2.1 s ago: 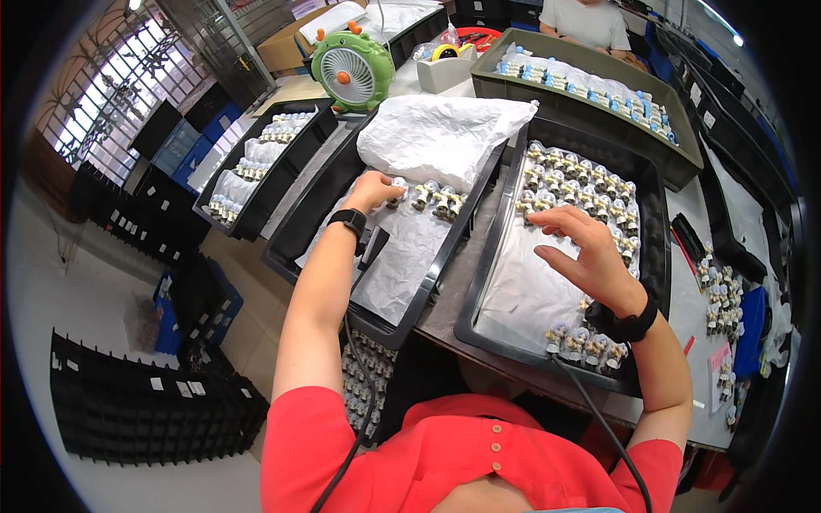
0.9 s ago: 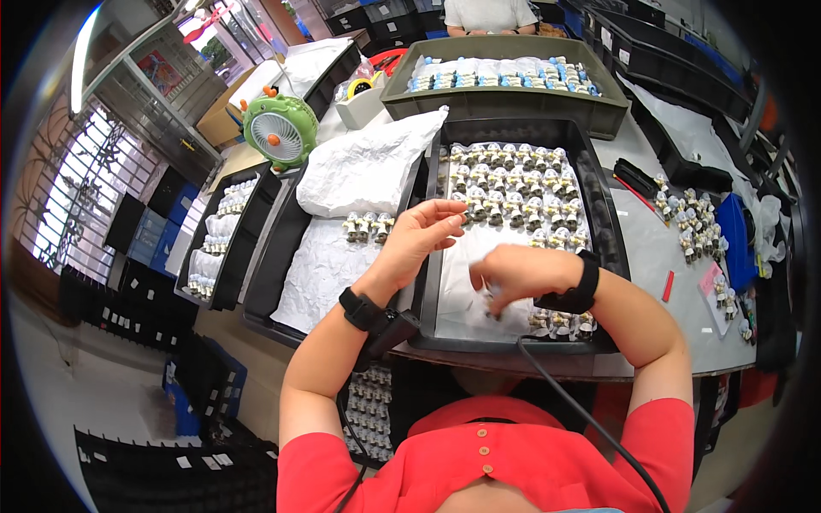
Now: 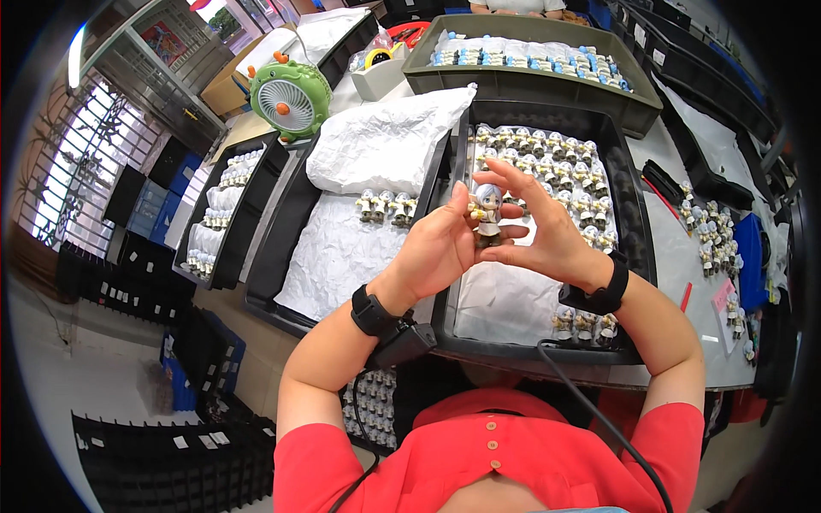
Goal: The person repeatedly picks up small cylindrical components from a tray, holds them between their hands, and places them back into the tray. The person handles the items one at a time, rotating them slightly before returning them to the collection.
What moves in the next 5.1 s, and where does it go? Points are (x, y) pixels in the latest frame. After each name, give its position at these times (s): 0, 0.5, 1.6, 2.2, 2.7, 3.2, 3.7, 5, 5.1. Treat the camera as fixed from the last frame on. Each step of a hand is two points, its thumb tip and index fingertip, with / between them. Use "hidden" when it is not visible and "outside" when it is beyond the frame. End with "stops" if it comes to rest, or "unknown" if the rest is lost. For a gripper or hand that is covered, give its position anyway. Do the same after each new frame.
left hand: (458, 182)/(505, 188) (462, 183)/(503, 188) (469, 185)/(501, 190) (480, 203)/(495, 188) (479, 204)/(497, 189) (481, 205)/(499, 188) (480, 202)/(502, 190) stops
right hand: (488, 257)/(489, 158) (489, 254)/(495, 154) (494, 262)/(480, 186) (491, 261)/(479, 180) (491, 263)/(479, 177) (491, 259)/(481, 175) (490, 257)/(482, 174) (490, 252)/(485, 171) (490, 250)/(487, 167)

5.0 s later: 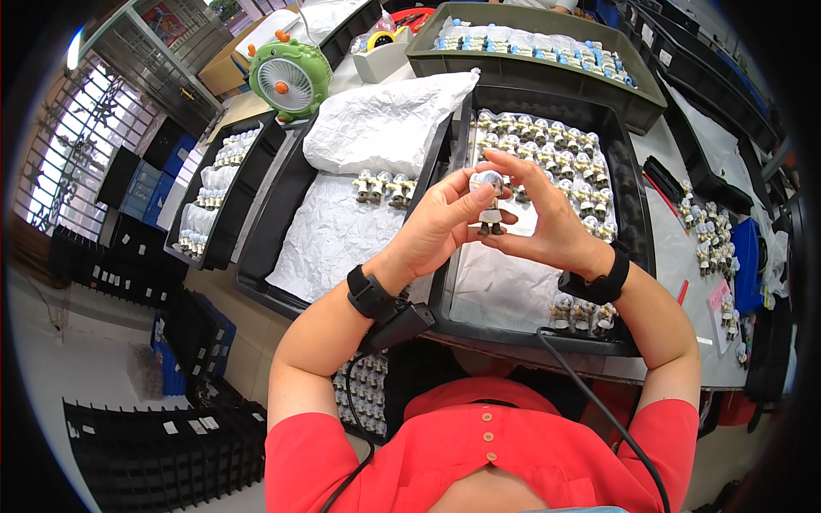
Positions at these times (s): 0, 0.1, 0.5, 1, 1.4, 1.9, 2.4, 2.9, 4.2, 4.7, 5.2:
small white-haired figurine: (489, 201) (492, 200) (500, 193) (496, 205) (495, 202) (494, 199) (491, 198) (493, 200) (492, 202) (492, 200) (504, 188)
left hand: (484, 181)/(501, 168) (480, 178)/(497, 165) (471, 174)/(489, 167) (495, 193)/(512, 180) (493, 192)/(512, 180) (490, 190)/(509, 178) (489, 190)/(507, 174) (490, 191)/(508, 176) (472, 171)/(505, 175) (460, 161)/(504, 165) (489, 190)/(488, 159)
right hand: (490, 235)/(489, 152) (491, 233)/(491, 148) (493, 230)/(503, 139) (489, 240)/(484, 160) (489, 236)/(488, 155) (488, 236)/(491, 151) (491, 230)/(496, 148) (489, 234)/(492, 152) (488, 239)/(489, 154) (489, 238)/(494, 146) (493, 220)/(504, 140)

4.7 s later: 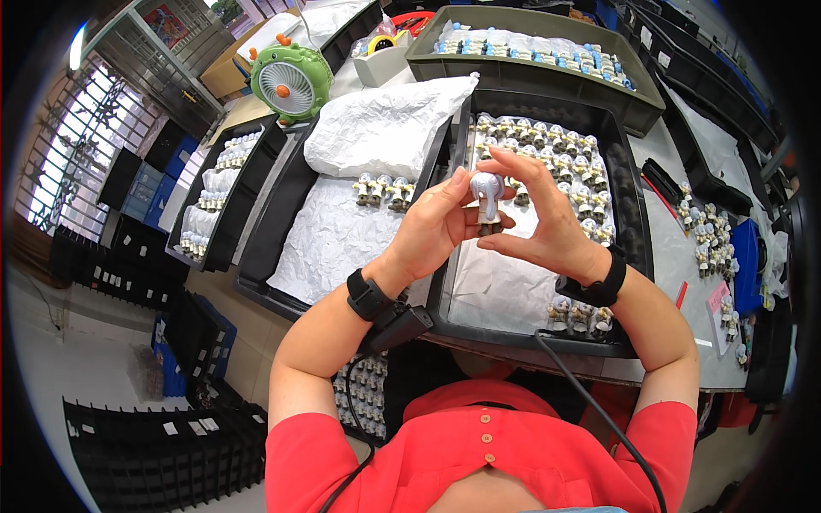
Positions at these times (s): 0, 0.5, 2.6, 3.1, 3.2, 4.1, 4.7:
small white-haired figurine: (488, 203) (501, 191) (333, 166) (345, 184) stops
left hand: (458, 164)/(502, 168) (486, 194)/(486, 163) (353, 166)/(349, 156) (351, 188)/(345, 182) (353, 186)/(347, 178) (475, 177)/(486, 164) (496, 199)/(503, 188)
right hand: (486, 240)/(491, 150) (490, 223)/(501, 144) (494, 224)/(503, 134) (499, 214)/(504, 135) (499, 214)/(503, 136) (551, 229)/(542, 199) (561, 233)/(539, 196)

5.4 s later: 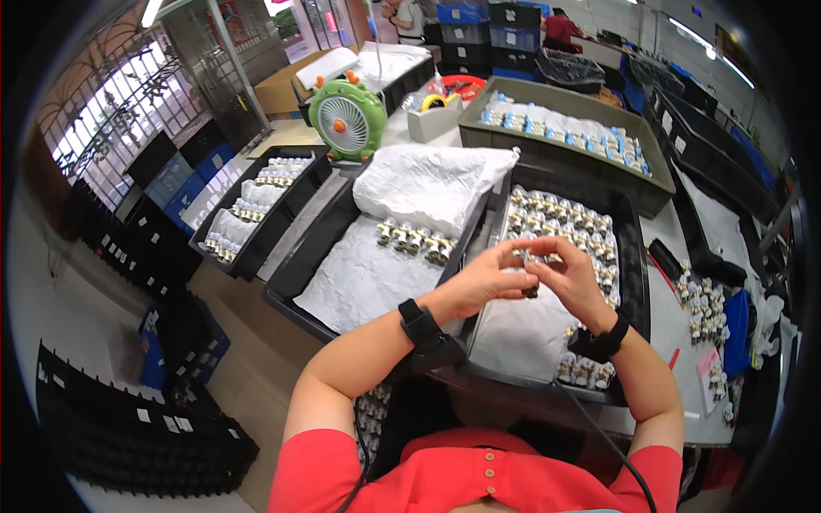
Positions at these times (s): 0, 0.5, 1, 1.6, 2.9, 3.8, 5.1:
small white-haired figurine: (529, 272) (522, 254) (522, 254) (524, 254) (518, 263) (522, 264) (374, 224)
left hand: (534, 275)/(536, 244) (527, 263)/(526, 226) (530, 256)/(525, 225) (515, 246)/(526, 225) (518, 236)/(543, 241) (511, 231)/(544, 241) (374, 222)/(369, 213)
right hand: (534, 263)/(532, 244) (519, 292)/(534, 223) (522, 288)/(534, 226) (521, 286)/(544, 215) (516, 293)/(539, 223) (516, 295)/(539, 219) (536, 254)/(551, 204)

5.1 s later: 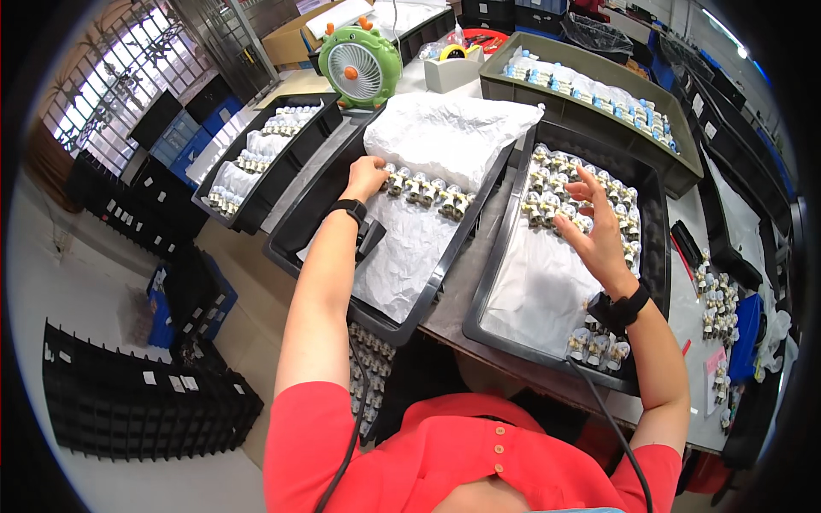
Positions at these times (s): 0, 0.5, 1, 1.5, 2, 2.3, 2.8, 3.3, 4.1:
small white-haired figurine: (579, 345) (579, 345) (589, 344) (588, 335) (586, 323) (555, 254) (548, 218) (550, 216) (550, 206)
left hand: (387, 174)/(382, 163) (476, 178)/(485, 160) (569, 356)/(582, 334) (571, 349)/(570, 334) (560, 334)/(568, 319) (550, 242)/(555, 225) (533, 208)/(553, 184) (529, 216)/(556, 181) (537, 211)/(543, 174)
right hand: (559, 220)/(580, 168) (585, 192)/(610, 155) (583, 193)/(606, 154) (586, 190)/(601, 157) (587, 183)/(591, 164) (576, 196)/(578, 178) (539, 253)/(564, 184) (543, 247)/(568, 183) (548, 240)/(568, 189)

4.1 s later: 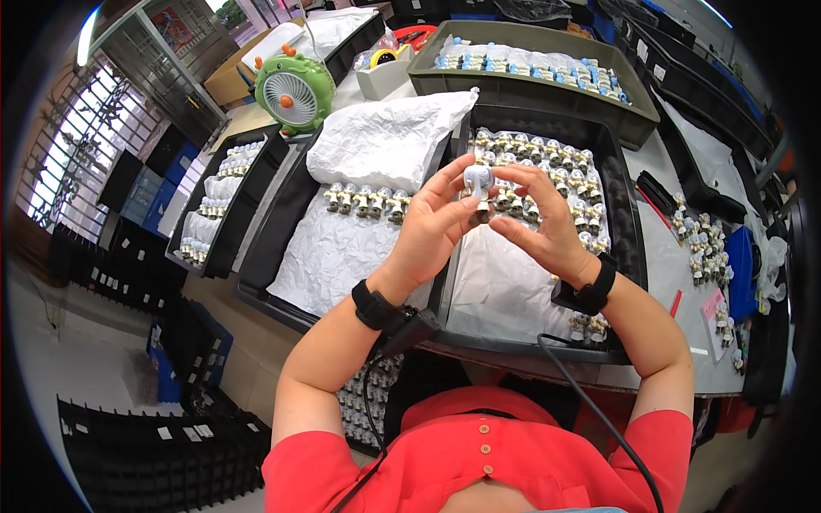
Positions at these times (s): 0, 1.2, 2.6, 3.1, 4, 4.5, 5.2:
small white-haired figurine: (480, 192) (496, 209) (492, 205) (485, 207) (314, 186) (322, 191) (309, 207)
left hand: (472, 200)/(475, 159) (498, 217)/(492, 174) (492, 213)/(482, 170) (492, 208)/(486, 178) (316, 190)/(302, 186) (322, 195)/(313, 182) (321, 170)/(317, 162)
right hand: (493, 226)/(501, 169) (510, 202)/(500, 176) (488, 246)/(491, 170) (486, 246)/(489, 173) (500, 215)/(496, 167) (500, 216)/(493, 177) (501, 201)/(495, 182)

